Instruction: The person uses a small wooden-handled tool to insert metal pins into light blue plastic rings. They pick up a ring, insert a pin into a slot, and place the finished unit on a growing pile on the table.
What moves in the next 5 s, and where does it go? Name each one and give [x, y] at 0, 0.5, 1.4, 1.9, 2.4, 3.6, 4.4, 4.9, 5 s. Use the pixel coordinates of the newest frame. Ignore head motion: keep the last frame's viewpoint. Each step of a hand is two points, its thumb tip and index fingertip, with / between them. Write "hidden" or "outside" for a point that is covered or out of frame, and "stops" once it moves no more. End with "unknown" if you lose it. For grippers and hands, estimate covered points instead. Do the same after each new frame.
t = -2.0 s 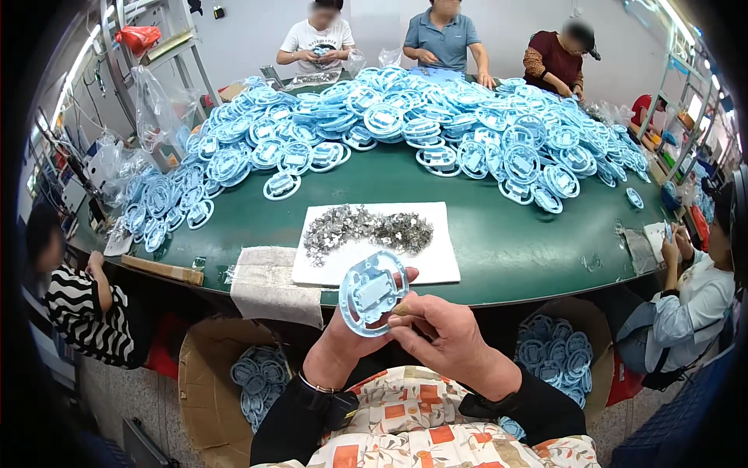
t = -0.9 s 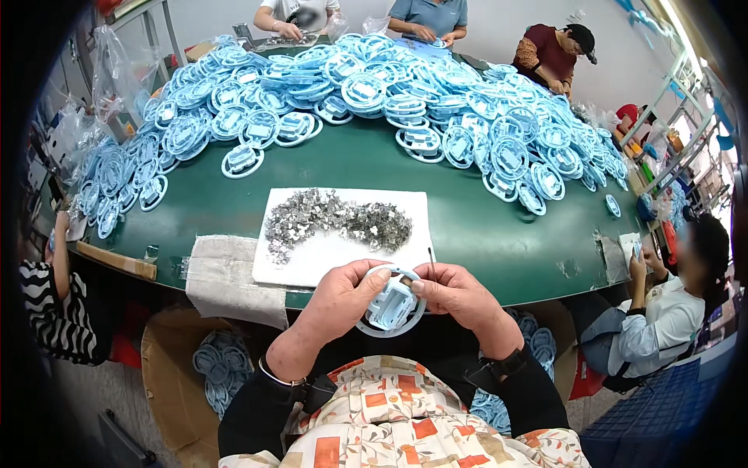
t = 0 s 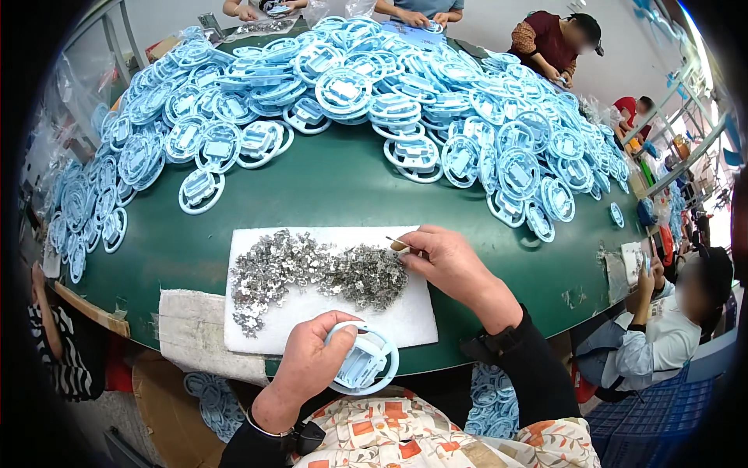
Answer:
light blue plastic ring: [360, 358] [369, 359] [362, 351] [363, 352] [366, 355] [345, 355] [348, 365] [344, 382] [344, 381]
thin metal insertion tool: [400, 243] [410, 287] [413, 326] [378, 339] [409, 322] [393, 329] [333, 280] [279, 305] [282, 306]
small metal pin clip: hidden [390, 292] [390, 335] hidden hidden hidden hidden hidden hidden
left hand: [350, 329]/[360, 331] [368, 319]/[373, 319] [354, 317]/[364, 311] [354, 316]/[365, 310] [354, 328]/[367, 312] [332, 331]/[362, 343] [346, 358]/[346, 328] [347, 367]/[353, 348] [347, 366]/[353, 349]
right hand: [406, 256]/[402, 248] [403, 300]/[401, 290] [399, 337]/[403, 333] [385, 343]/[395, 339] [391, 336]/[387, 339] [366, 345]/[365, 322] [334, 290]/[327, 279] [295, 306]/[293, 299] [296, 303]/[298, 298]

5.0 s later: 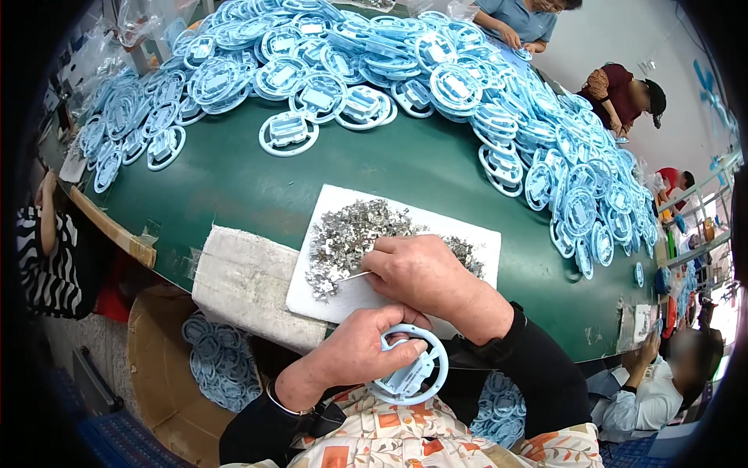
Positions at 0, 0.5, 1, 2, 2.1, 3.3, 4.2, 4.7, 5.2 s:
light blue plastic ring: [408, 364] [406, 365] [409, 364] [394, 374] [393, 374] [395, 331] stops
thin metal insertion tool: [358, 275] [347, 277] [396, 270] [373, 277] [369, 278] [429, 307] [422, 339] [415, 319] [432, 335]
small metal pin clip: hidden hidden [377, 279] hidden hidden [401, 311] hidden hidden hidden
left hand: [421, 348]/[422, 333] [422, 350]/[425, 334] [416, 322]/[426, 324] [388, 346]/[399, 341] [385, 347]/[397, 343] [380, 300]/[387, 288] stops
right hand: [374, 276]/[378, 271] [362, 283]/[360, 273] [397, 283]/[388, 273] [387, 290]/[381, 277] [381, 289]/[375, 276] [408, 315]/[412, 307] [425, 342]/[414, 316] [411, 322]/[416, 317] [426, 340]/[419, 304]

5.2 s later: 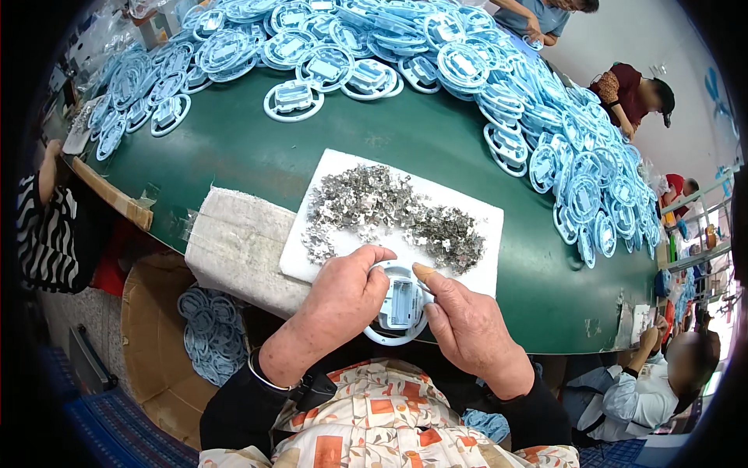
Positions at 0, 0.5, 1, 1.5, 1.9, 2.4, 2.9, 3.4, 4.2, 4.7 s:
light blue plastic ring: [394, 303] [394, 304] [396, 303] [390, 303] [402, 308] [413, 321] [393, 322] [250, 331] hidden hidden
thin metal insertion tool: [429, 307] hidden hidden hidden [471, 281] [461, 288] [452, 295] hidden hidden hidden
left hand: [378, 269]/[386, 257] [379, 269]/[385, 259] [378, 268]/[384, 257] [377, 267]/[384, 258] [385, 274]/[400, 264] [406, 303]/[425, 276] [399, 314]/[427, 299] [229, 309]/[292, 302] [290, 109]/[270, 88] [315, 118]/[292, 79]
right hand: [422, 312]/[417, 272] [434, 306]/[419, 283] [438, 309]/[424, 288] [420, 313]/[418, 301] [445, 297]/[447, 278] [471, 301]/[451, 293] [419, 311]/[434, 306] [496, 293]/[477, 305] [520, 298]/[504, 306] [532, 301]/[514, 306]

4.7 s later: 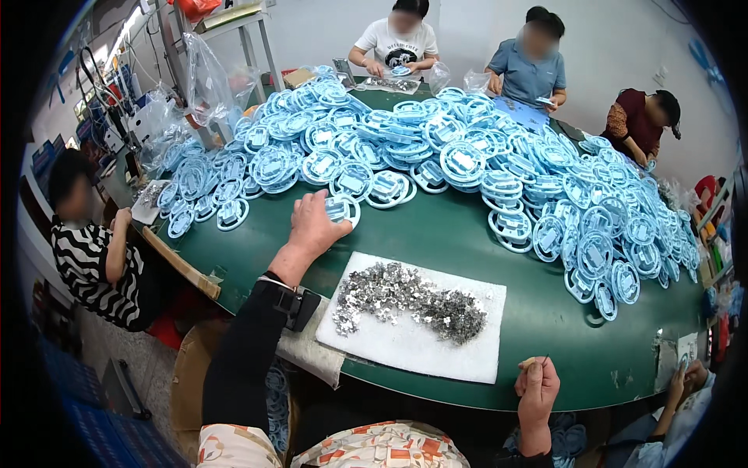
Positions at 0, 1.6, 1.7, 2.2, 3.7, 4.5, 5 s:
light blue plastic ring: [339, 212] [386, 392] [387, 397] [395, 387] [402, 367] [403, 367] [425, 384]
thin metal insertion tool: hidden [403, 318] [400, 320] [426, 348] [426, 358] [442, 359] [452, 359]
small metal pin clip: hidden [389, 319] [389, 320] [408, 348] hidden hidden hidden
left hand: [351, 225]/[332, 193] [387, 355]/[400, 370] [392, 354]/[403, 371] [403, 351]/[405, 349] [409, 344]/[410, 340] [407, 341]/[408, 336] [408, 372]/[428, 345]
right hand: [538, 362]/[523, 369] [401, 324]/[406, 321] [400, 326]/[404, 321] [420, 354]/[422, 346] [427, 364]/[432, 355] [443, 372]/[428, 352] [442, 367]/[436, 363]

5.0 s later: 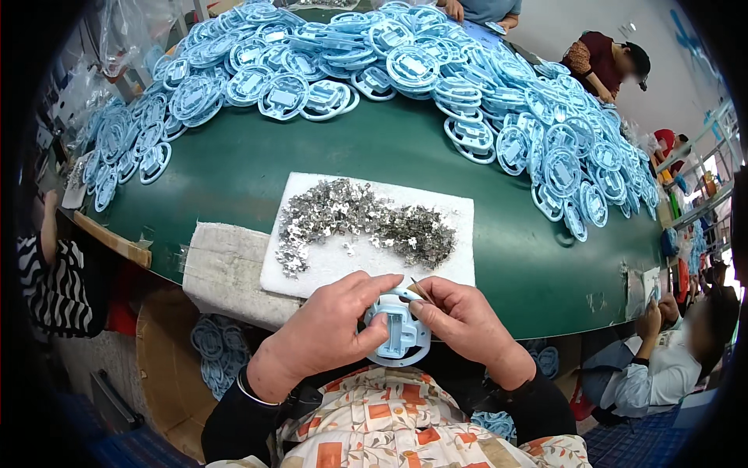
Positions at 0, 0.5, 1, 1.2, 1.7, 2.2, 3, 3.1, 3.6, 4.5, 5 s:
light blue plastic ring: [396, 328] [351, 307] [396, 306] [388, 336] [390, 352] [405, 343] [406, 331] [407, 332] [394, 304] stops
thin metal insertion tool: [422, 291] [384, 324] [410, 306] [420, 300] [441, 284] [443, 284] [446, 274] [446, 273] [447, 282] [442, 283] [439, 284]
left hand: [373, 315]/[391, 278] [352, 290]/[386, 275] [357, 304]/[360, 270] [382, 322]/[382, 298] [394, 294]/[400, 298] [411, 283]/[416, 285] [406, 279]/[402, 280] [407, 278]/[403, 279] [381, 276]/[389, 265] [373, 279]/[382, 263] [370, 278]/[380, 263]
right hand: [413, 303]/[403, 298] [386, 329]/[373, 295] [419, 342]/[415, 324] [422, 334]/[417, 322] [426, 291]/[425, 282] [425, 290]/[423, 280] [422, 283]/[418, 282] [421, 281]/[419, 281] [434, 297]/[438, 290] [424, 293]/[434, 285] [421, 294]/[432, 284]

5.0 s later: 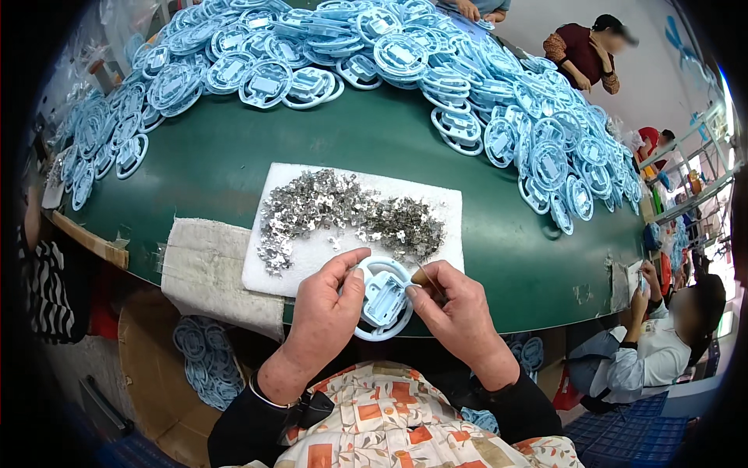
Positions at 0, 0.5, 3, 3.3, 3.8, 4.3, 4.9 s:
light blue plastic ring: [379, 298] [386, 325] [342, 306] stops
thin metal insertion tool: [429, 278] [435, 280] [386, 269] [369, 273] [354, 297] [359, 291] [366, 284]
left hand: [358, 274]/[367, 257] [383, 308]/[390, 271] [323, 274]/[335, 265] [323, 269]/[333, 262] stops
right hand: [411, 289]/[421, 279] [411, 293]/[401, 295] [365, 286]/[368, 281] [357, 287]/[359, 280] [367, 305]/[352, 281] [389, 302]/[357, 277] [383, 306]/[366, 281]

